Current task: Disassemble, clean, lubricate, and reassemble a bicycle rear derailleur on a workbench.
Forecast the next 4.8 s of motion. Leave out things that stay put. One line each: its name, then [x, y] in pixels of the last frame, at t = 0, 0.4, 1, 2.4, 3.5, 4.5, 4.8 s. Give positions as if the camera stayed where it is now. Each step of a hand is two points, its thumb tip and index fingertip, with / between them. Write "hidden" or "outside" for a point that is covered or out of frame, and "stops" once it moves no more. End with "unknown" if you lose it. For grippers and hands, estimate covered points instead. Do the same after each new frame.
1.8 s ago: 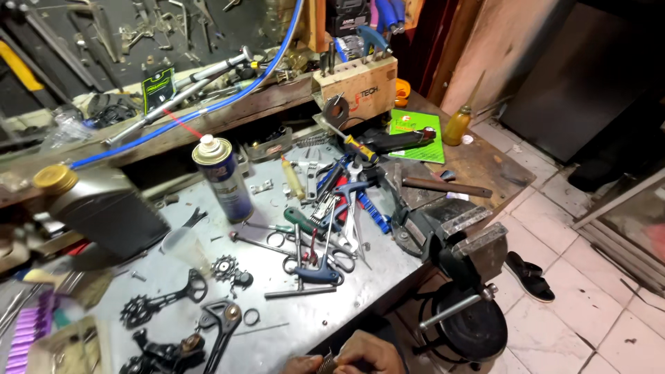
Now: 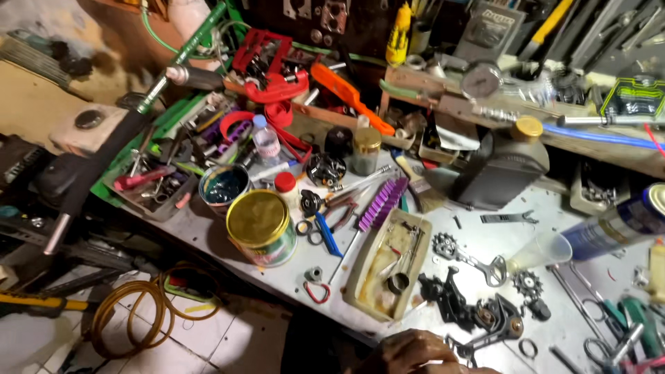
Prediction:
small cylindrical metal bushing: hidden hidden [290, 205] [457, 262] [373, 280] [250, 219] [247, 217]
left hand: [440, 367]/[446, 352] [415, 271]/[416, 283] [290, 200]/[297, 209] [443, 263]/[440, 267] [377, 278]/[378, 267] [248, 215]/[254, 198] [244, 220]/[248, 199]

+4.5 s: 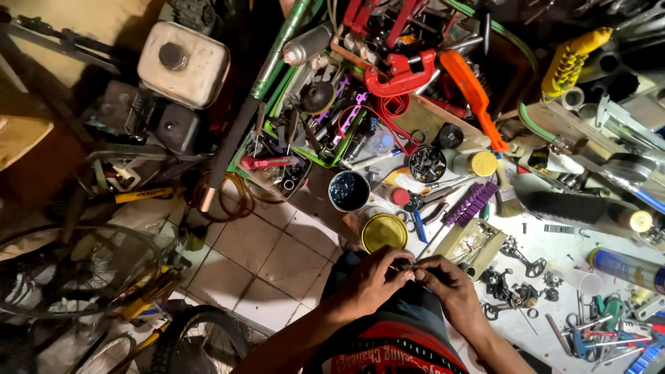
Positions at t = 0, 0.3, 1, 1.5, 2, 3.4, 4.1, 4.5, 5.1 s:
small cylindrical metal bushing: [404, 266] [399, 261] [395, 253] [416, 260] [475, 283] [618, 358] [632, 359] outside outside
left hand: [409, 274]/[411, 256] [402, 270]/[404, 253] [399, 258]/[400, 244] [415, 267]/[413, 253] [470, 290]/[482, 275] [593, 347]/[582, 344] [641, 359]/[626, 350] outside outside
right hand: [418, 276]/[416, 272] [412, 273]/[407, 270] [413, 264]/[404, 260] [429, 268]/[420, 271] [481, 290]/[476, 278] outside outside outside outside

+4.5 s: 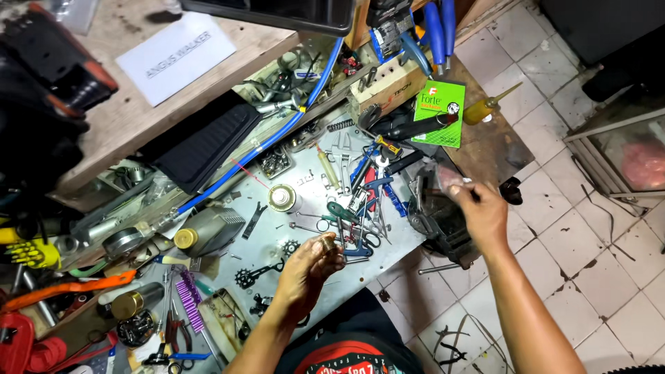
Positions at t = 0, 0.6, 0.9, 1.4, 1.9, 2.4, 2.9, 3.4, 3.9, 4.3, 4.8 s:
small cylindrical metal bushing: [329, 245] [328, 306] [334, 309] [398, 299] [400, 307] [377, 299] [397, 311] [391, 301] [379, 300] [386, 306] [374, 316]
piece of reddish-brown sandpaper: [450, 180] [351, 344] outside outside [466, 348] outside [429, 356] [421, 338] outside [409, 361] outside
left hand: [322, 246]/[333, 238] [320, 313]/[326, 293] [323, 312]/[333, 302] [396, 308]/[395, 287] [396, 310]/[395, 285] [382, 311]/[374, 288] [403, 328]/[398, 307] [386, 301]/[390, 287] [385, 310]/[380, 288] [384, 314]/[380, 293] [383, 328]/[385, 309]
right hand: [456, 189]/[456, 192] [371, 305]/[376, 304] [381, 320]/[388, 325] [417, 318]/[422, 313] [442, 283]/[440, 286] [392, 335]/[404, 325] [403, 304]/[411, 305] [411, 300]/[415, 289] [405, 329]/[398, 317] [403, 322]/[403, 320] [398, 353]/[391, 314]

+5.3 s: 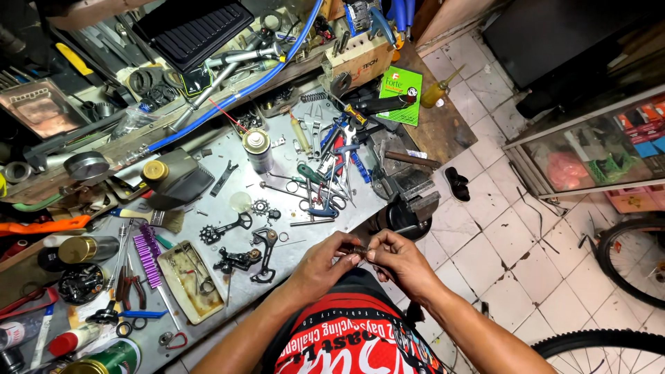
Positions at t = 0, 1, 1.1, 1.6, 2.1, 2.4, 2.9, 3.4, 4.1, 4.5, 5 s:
small cylindrical metal bushing: [355, 249] [350, 240] [355, 237] [357, 231] [359, 231] [366, 234] [369, 236] [373, 231] [372, 222] stops
piece of reddish-brown sandpaper: [383, 269] [374, 251] [395, 286] [393, 282] [388, 246] [407, 279] [404, 281] [403, 272] stops
left hand: [357, 259]/[359, 244] [358, 247]/[359, 235] [359, 244]/[363, 229] [363, 242]/[365, 227] [368, 238]/[370, 224] [370, 240]/[370, 221] [374, 245]/[371, 229] [381, 236]/[378, 225] [376, 227]/[374, 222] [371, 223]/[368, 222] [378, 236]/[378, 217]
right hand: [366, 254]/[374, 253] [369, 254]/[359, 244] [375, 250]/[361, 242] [375, 250]/[365, 238] [378, 248]/[373, 237] [386, 241]/[376, 234] [385, 242]/[381, 238] [388, 241]/[381, 237] [387, 231]/[378, 229] [385, 232]/[375, 228] [387, 225]/[378, 223]

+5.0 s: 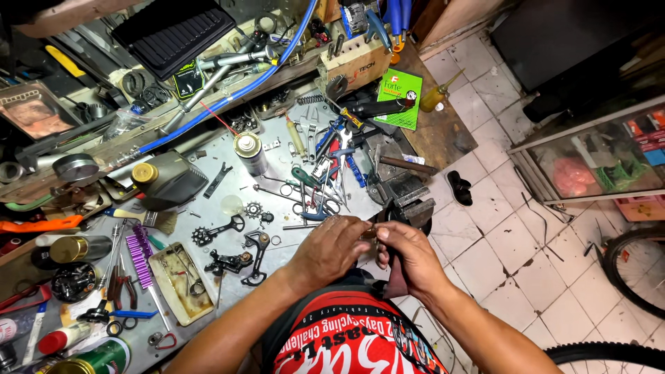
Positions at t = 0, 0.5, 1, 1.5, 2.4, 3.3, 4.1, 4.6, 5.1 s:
small cylindrical metal bushing: [369, 233] [364, 236] [347, 226] [348, 236] [354, 236] [362, 251] [359, 247] [353, 228] [343, 228]
piece of reddish-brown sandpaper: [396, 277] [396, 278] [400, 251] [370, 247] [377, 247] [385, 254] [400, 288] [386, 275] [373, 219]
left hand: [369, 245]/[371, 224] [364, 243]/[362, 227] [341, 227]/[350, 215] [340, 225]/[346, 214] [361, 243]/[361, 227] [365, 256]/[366, 246] [358, 254]/[360, 238] [358, 239]/[354, 220] [351, 236]/[347, 219]
right hand: [381, 232]/[372, 230] [375, 237]/[367, 234] [393, 232]/[389, 229] [366, 252]/[362, 244] [371, 249]/[366, 241] [381, 258]/[382, 253] [384, 253]/[378, 250] [373, 236]/[365, 234] [379, 232]/[371, 215]

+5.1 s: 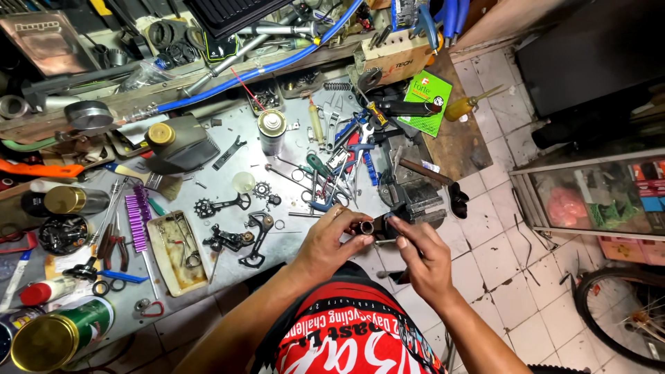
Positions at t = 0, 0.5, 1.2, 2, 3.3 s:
small cylindrical metal bushing: [365, 228] [360, 225] [362, 215] [360, 215] [352, 207]
piece of reddish-brown sandpaper: [395, 223] [373, 220] [371, 214] [369, 204] [386, 203]
left hand: [372, 237]/[369, 219] [366, 234]/[362, 216] [365, 224]/[365, 212] [368, 221]/[366, 208] [357, 219]/[350, 200]
right hand: [400, 237]/[394, 219] [380, 241]/[370, 215] [379, 242]/[369, 211] [375, 240]/[369, 208] [394, 233]/[389, 205]

